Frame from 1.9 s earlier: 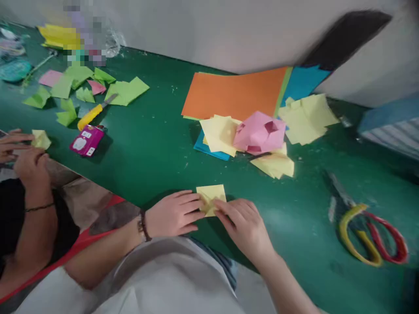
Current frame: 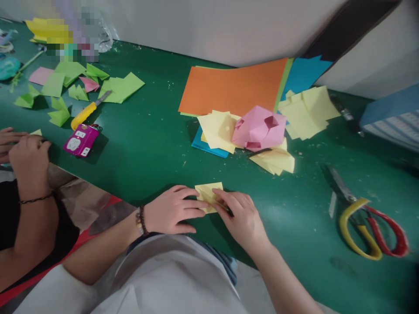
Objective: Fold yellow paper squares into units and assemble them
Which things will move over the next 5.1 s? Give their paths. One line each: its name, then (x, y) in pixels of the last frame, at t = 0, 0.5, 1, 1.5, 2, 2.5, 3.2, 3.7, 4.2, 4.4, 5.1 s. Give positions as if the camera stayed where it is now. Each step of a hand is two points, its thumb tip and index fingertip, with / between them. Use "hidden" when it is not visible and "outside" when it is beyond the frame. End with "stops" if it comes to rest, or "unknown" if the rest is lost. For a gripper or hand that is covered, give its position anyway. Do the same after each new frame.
small folded yellow paper square: (209, 196) (211, 197) (212, 197) (211, 198) (212, 197) (210, 196) (231, 169) (228, 168) (229, 169) (232, 170) (227, 168)
left hand: (198, 232)/(205, 215) (199, 229)/(203, 215) (198, 228)/(204, 216) (197, 229)/(208, 203) (197, 228)/(208, 209) (199, 228)/(201, 214) (217, 163)/(219, 153) (218, 160)/(213, 155) (222, 159)/(212, 160) (222, 161)/(214, 163) (220, 157)/(213, 161)
right hand: (218, 200)/(213, 191) (211, 240)/(209, 223) (223, 235)/(225, 223) (219, 209)/(219, 214) (236, 197)/(238, 190) (221, 184)/(214, 179) (270, 173)/(280, 154) (235, 176)/(249, 160) (230, 175)/(246, 153) (240, 169)/(256, 151) (239, 171)/(253, 152)

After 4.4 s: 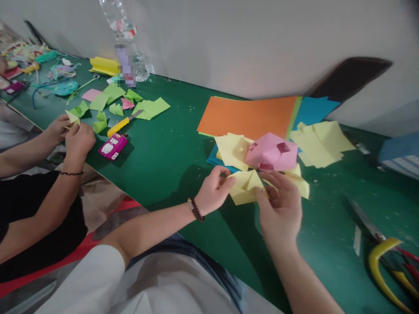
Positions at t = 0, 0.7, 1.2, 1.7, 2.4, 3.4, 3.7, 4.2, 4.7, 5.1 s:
small folded yellow paper square: (247, 187) (241, 184) (243, 185) (235, 186) (233, 184) (239, 188) (236, 185) (239, 188) (244, 193) (248, 202)
left hand: (238, 177)/(229, 178) (235, 173)/(228, 177) (237, 175)/(228, 179) (235, 186)/(224, 175) (239, 177)/(232, 179) (242, 174)/(238, 181) (232, 165)/(234, 181) (241, 175)/(233, 177) (237, 182)/(229, 175) (242, 186)/(240, 182)
right hand: (254, 186)/(270, 171) (253, 188)/(267, 171) (254, 185)/(268, 172) (246, 190)/(259, 171) (240, 189)/(247, 173) (247, 197)/(240, 192) (244, 199)/(235, 196) (244, 195)/(247, 186) (251, 191)/(253, 190) (256, 196)/(255, 195)

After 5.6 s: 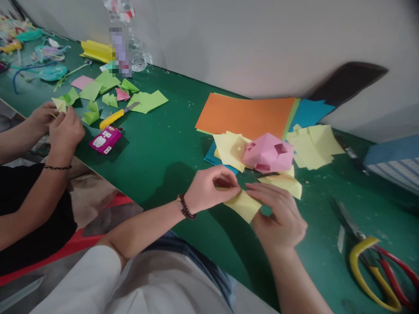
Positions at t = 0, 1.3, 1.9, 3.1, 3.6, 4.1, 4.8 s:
small folded yellow paper square: (243, 205) (246, 190) (244, 190) (243, 185) (241, 188) (239, 186) (249, 179)
left hand: (240, 189)/(236, 185) (238, 185)/(239, 172) (234, 181)/(237, 171) (237, 184)/(236, 167) (234, 180)/(233, 168) (235, 178)/(231, 167) (235, 185)/(229, 162)
right hand: (256, 200)/(245, 193) (246, 185)/(248, 179) (251, 185)/(250, 176) (243, 189)/(250, 177) (245, 188)/(253, 176) (250, 186)/(254, 176) (259, 183)/(269, 181)

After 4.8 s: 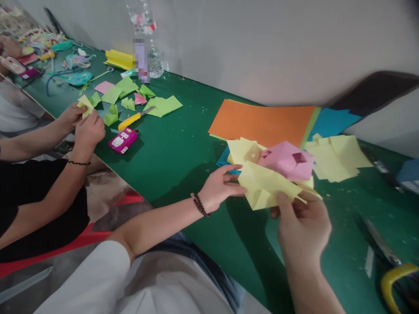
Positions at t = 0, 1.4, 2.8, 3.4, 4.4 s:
small folded yellow paper square: (264, 187) (249, 192) (260, 192) (255, 194) (261, 188)
left hand: (250, 191)/(243, 168) (245, 181)/(245, 180) (250, 185)/(256, 186) (255, 189)/(258, 190) (249, 186)/(255, 188)
right hand: (275, 191)/(286, 190) (263, 197)/(258, 190) (275, 194)/(277, 189) (268, 197)/(264, 191) (275, 194)/(273, 199)

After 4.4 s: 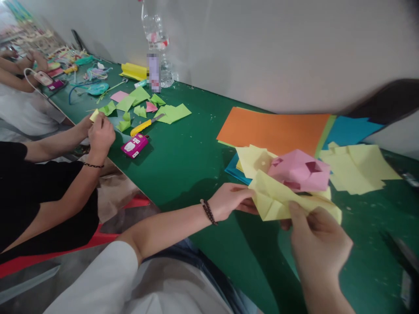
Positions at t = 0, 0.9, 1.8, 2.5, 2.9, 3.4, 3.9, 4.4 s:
small folded yellow paper square: (273, 197) (266, 200) (275, 202) (272, 201) (265, 193) (257, 193) stops
left hand: (259, 194)/(266, 196) (256, 193)/(266, 197) (256, 197)/(266, 202) (259, 196)/(267, 201) (269, 202)/(267, 197) (268, 196)/(262, 198) (269, 195)/(261, 198) (271, 194)/(263, 198)
right hand: (287, 204)/(286, 210) (286, 209)/(282, 200) (285, 201)/(289, 199) (287, 196)/(289, 186) (277, 182)/(278, 178) (270, 178)/(272, 177) (272, 179)/(274, 179) (274, 181)/(277, 176)

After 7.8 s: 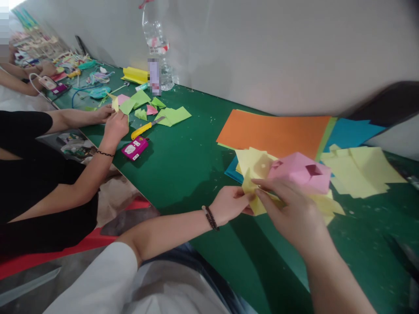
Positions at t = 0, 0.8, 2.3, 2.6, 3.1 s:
left hand: (265, 191)/(260, 200) (267, 197)/(264, 202) (239, 177)/(260, 194) stops
right hand: (261, 190)/(254, 183) (261, 191)/(256, 179) (265, 199)/(260, 182) stops

